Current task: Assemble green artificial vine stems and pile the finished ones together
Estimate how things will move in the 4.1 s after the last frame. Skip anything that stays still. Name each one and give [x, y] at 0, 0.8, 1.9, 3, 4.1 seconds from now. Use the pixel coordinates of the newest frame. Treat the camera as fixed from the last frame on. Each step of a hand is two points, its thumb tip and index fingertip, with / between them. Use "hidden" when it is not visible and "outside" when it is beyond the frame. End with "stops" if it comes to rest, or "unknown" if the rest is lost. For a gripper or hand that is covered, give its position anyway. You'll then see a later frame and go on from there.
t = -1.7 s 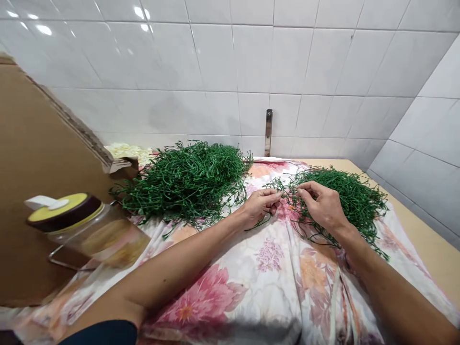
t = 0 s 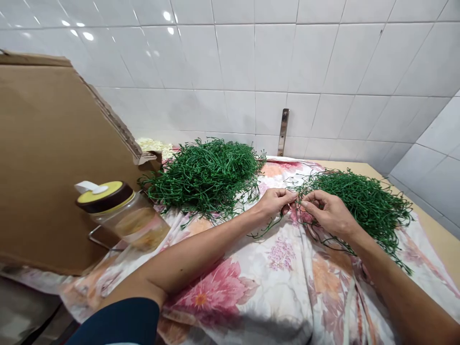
green artificial vine stem: [280, 216] [282, 213] [291, 203] [293, 202] [295, 202]
right hand: [303, 203]/[303, 206] [298, 202]/[299, 210] [302, 203]/[301, 208] [304, 200]/[304, 206] [302, 206]/[307, 217]

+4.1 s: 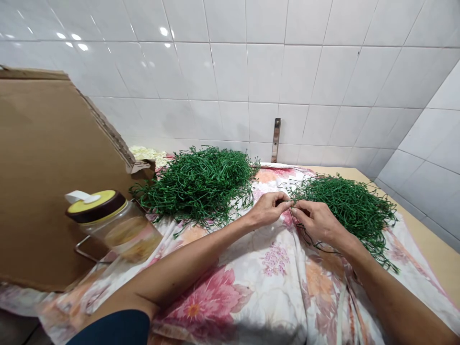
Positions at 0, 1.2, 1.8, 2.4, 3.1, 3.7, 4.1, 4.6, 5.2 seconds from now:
green artificial vine stem: [287, 207] [272, 213] [275, 219] [273, 220] [272, 214] [277, 218] [290, 200] [281, 217] [283, 213]
left hand: [294, 203]/[292, 208] [291, 195]/[285, 204] [296, 196]/[290, 205] [299, 203]/[287, 209] [290, 189]/[289, 197] [298, 196]/[298, 207] [296, 198]/[295, 201] [302, 203]/[293, 213] [298, 195]/[291, 200]
right hand: [294, 211]/[299, 221] [347, 186]/[347, 175] [293, 202]/[293, 212] [290, 213]/[291, 222] [356, 185]/[354, 176] [311, 196]/[307, 195] [311, 195]/[305, 198] [303, 200]/[300, 203] [301, 205]/[297, 198]

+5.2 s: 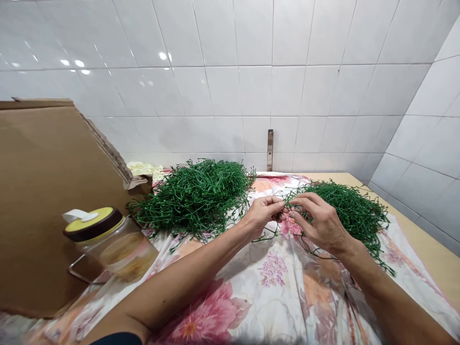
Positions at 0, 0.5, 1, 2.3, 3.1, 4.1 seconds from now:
green artificial vine stem: [277, 220] [276, 224] [274, 223] [275, 228] [266, 226] [270, 231]
left hand: [291, 203]/[285, 207] [293, 206]/[281, 213] [286, 195]/[281, 206] [289, 199]/[283, 210] [279, 193]/[273, 205] [287, 204]/[282, 211]
right hand: [295, 212]/[290, 205] [299, 208]/[293, 209] [293, 213]/[288, 208] [285, 209]/[285, 213] [274, 235]/[277, 245] [299, 206]/[293, 204]

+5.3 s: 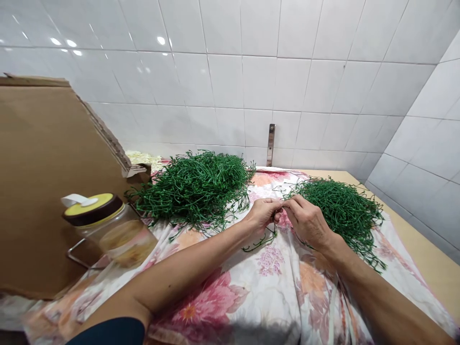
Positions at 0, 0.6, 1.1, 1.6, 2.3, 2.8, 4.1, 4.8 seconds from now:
right hand: [289, 209]/[283, 208] [287, 213]/[285, 212] [284, 206]/[284, 206] [283, 208]/[281, 204] [285, 208]/[284, 208] [279, 211]/[282, 217] [320, 185]/[320, 186] [297, 202]/[291, 199]

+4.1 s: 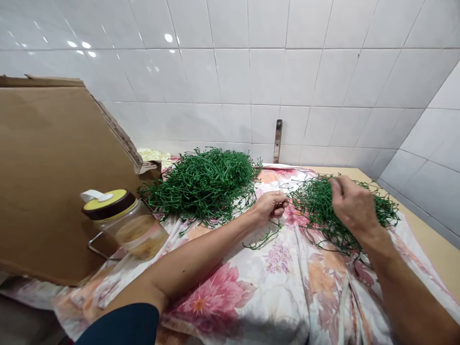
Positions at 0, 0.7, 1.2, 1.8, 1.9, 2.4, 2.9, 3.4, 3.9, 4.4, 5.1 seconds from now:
green artificial vine stem: [276, 224] [280, 226] [276, 217] [290, 206] [289, 206] [295, 207] [296, 210] [261, 213] [276, 220] [284, 213] [293, 209]
left hand: [289, 200]/[284, 202] [299, 203]/[290, 207] [302, 199]/[296, 202] [299, 204]/[299, 205] [298, 204]/[300, 206] [296, 207]/[303, 209] [296, 211]/[299, 211] [286, 192]/[283, 196] [304, 200]/[297, 204] [300, 201]/[295, 205] [296, 206]/[296, 209]
right hand: [331, 182]/[330, 184] [306, 200]/[300, 196] [304, 205]/[308, 210] [304, 203]/[306, 213] [303, 205]/[304, 212] [302, 208]/[308, 216] [302, 208]/[315, 218] [340, 177]/[338, 186] [334, 182]/[329, 177] [301, 205]/[300, 207] [299, 205]/[299, 209]

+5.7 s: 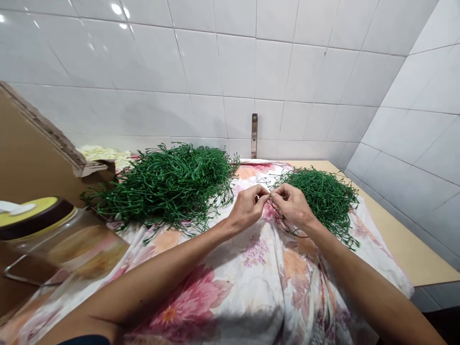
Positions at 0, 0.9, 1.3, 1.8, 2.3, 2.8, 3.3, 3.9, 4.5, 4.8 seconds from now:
green artificial vine stem: [269, 197] [246, 212] [269, 200] [271, 199] [270, 198] [273, 199] [273, 200] [270, 204] stops
left hand: [268, 195]/[269, 199] [269, 193]/[267, 194] [274, 198]/[273, 198] [272, 194]/[271, 194] [272, 195]/[271, 198] [272, 198]/[273, 200] [271, 199]/[274, 200] [269, 207]/[273, 206] [272, 204]/[273, 208] [272, 204]/[271, 208]
right hand: [273, 195]/[274, 199] [324, 169]/[325, 163] [274, 194]/[272, 196] [272, 201]/[276, 204] [274, 198]/[276, 200] [277, 197]/[279, 199] [275, 199]/[282, 207] [273, 207]/[274, 210] [275, 208]/[277, 214] [275, 208]/[280, 212]

